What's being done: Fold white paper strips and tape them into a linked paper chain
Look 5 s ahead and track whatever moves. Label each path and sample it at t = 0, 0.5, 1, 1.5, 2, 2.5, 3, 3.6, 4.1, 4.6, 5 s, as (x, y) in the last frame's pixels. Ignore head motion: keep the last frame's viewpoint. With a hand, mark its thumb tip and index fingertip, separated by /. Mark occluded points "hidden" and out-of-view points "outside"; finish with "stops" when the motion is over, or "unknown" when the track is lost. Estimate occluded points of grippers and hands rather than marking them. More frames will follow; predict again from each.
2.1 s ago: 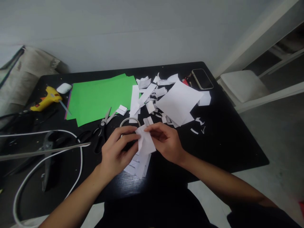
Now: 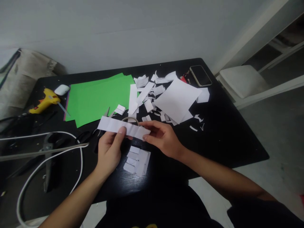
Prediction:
creased white paper strip: (124, 128) (122, 130) (121, 131) (122, 129) (124, 126) (134, 138) (143, 143) (144, 143) (136, 142) (120, 131) (120, 134)
left hand: (124, 129)/(128, 133) (135, 133)/(133, 135) (136, 133)/(133, 132) (135, 133)/(130, 133) (135, 135)/(132, 136) (136, 137)/(139, 131) (135, 136)/(140, 130) (135, 138)/(141, 128) (135, 138)/(141, 127) (135, 132)/(133, 135) (135, 133)/(133, 133)

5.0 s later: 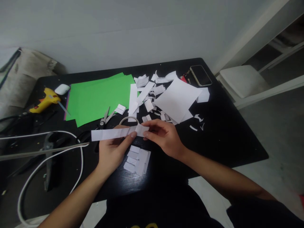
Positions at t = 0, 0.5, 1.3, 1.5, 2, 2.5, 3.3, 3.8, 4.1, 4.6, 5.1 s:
creased white paper strip: (120, 133) (122, 135) (123, 136) (123, 135) (123, 134) (122, 135) (121, 137) (123, 134) (125, 131) (127, 131) (134, 122)
left hand: (136, 133)/(133, 132) (136, 133)/(133, 131) (138, 133)/(133, 133) (138, 133)/(133, 132) (137, 133)/(132, 132) (137, 133)/(131, 131) (136, 133)/(134, 134) (141, 134)/(136, 141) (141, 136)/(139, 141) (141, 138)/(142, 141) (135, 133)/(135, 135)
right hand: (142, 135)/(142, 126) (141, 134)/(141, 126) (141, 133)/(141, 128) (141, 134)/(142, 128) (140, 138)/(141, 127) (141, 138)/(141, 128) (139, 140)/(142, 129) (140, 136)/(142, 128) (140, 136)/(143, 130) (140, 136)/(143, 133) (140, 136)/(141, 129)

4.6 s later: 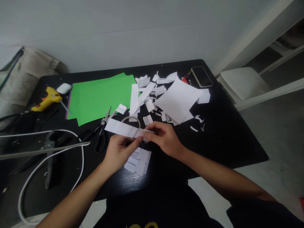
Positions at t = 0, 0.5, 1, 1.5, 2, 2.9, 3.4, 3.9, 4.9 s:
creased white paper strip: (128, 130) (135, 122) (137, 120) (140, 121) (146, 141) (140, 143) (140, 140) (140, 136) (139, 131)
left hand: (142, 138)/(142, 141) (136, 133)/(136, 135) (136, 134)/(137, 130) (135, 134)/(136, 130) (135, 133)/(138, 131) (133, 133)/(139, 132) (138, 134)/(134, 136) (140, 133)/(136, 133) (138, 135)/(138, 133)
right hand: (141, 135)/(144, 133) (141, 136)/(142, 129) (142, 133)/(144, 129) (143, 132)/(144, 128) (143, 131)/(143, 129) (146, 131)/(145, 129) (143, 133)/(147, 127) (144, 133)/(148, 130) (146, 128)/(146, 127)

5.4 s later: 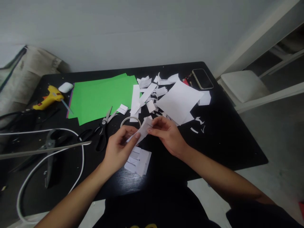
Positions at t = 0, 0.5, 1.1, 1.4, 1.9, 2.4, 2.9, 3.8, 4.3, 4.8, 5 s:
creased white paper strip: (143, 130) (144, 129) (142, 130) (140, 132) (137, 134) (136, 135) (135, 134) (140, 127) (142, 141) (141, 142) (143, 138)
right hand: (147, 131)/(154, 124) (149, 126)/(155, 119) (148, 126)/(149, 117) (147, 126)/(145, 123) (142, 134)/(145, 130) (143, 132)/(146, 128) (143, 133)/(147, 126) (143, 134)/(146, 129) (145, 134)/(144, 133) (143, 135)/(145, 130) (145, 133)/(145, 127)

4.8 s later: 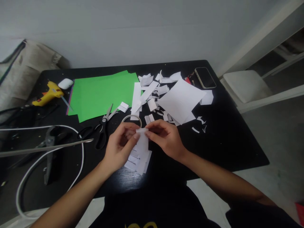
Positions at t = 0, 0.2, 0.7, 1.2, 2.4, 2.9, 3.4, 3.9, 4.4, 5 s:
creased white paper strip: (142, 141) (143, 136) (141, 138) (141, 137) (137, 137) (139, 137) (138, 137) (138, 135) (138, 136) (137, 130)
left hand: (138, 133)/(138, 130) (141, 135)/(135, 136) (139, 133)/(139, 135) (140, 134)/(138, 137) (142, 136)/(143, 131) (147, 140)/(144, 129) (145, 139)/(145, 128) (144, 138)/(144, 127) (145, 138)/(144, 127) (139, 131)/(136, 132)

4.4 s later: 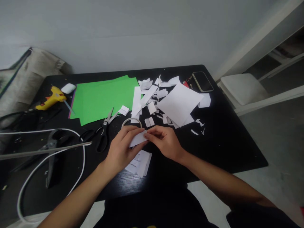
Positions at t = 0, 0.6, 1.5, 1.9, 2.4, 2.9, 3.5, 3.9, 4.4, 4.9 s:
creased white paper strip: (138, 138) (138, 133) (138, 137) (138, 136) (140, 133) (144, 132) (145, 132) (143, 133) stops
left hand: (145, 141)/(144, 129) (140, 134)/(136, 134) (142, 137)/(140, 137) (140, 135)/(139, 136) (139, 136)/(139, 131) (139, 136)/(140, 135) (140, 135)/(140, 137) (142, 135)/(140, 137) (141, 134)/(137, 132) (141, 133)/(138, 133)
right hand: (143, 136)/(144, 135) (144, 133)/(146, 132) (147, 134)/(145, 138) (145, 133)/(146, 134) (149, 127)/(150, 127) (147, 132)/(153, 123) (146, 133)/(152, 122) (144, 135)/(150, 125) (143, 142)/(145, 131) (142, 138)/(144, 131)

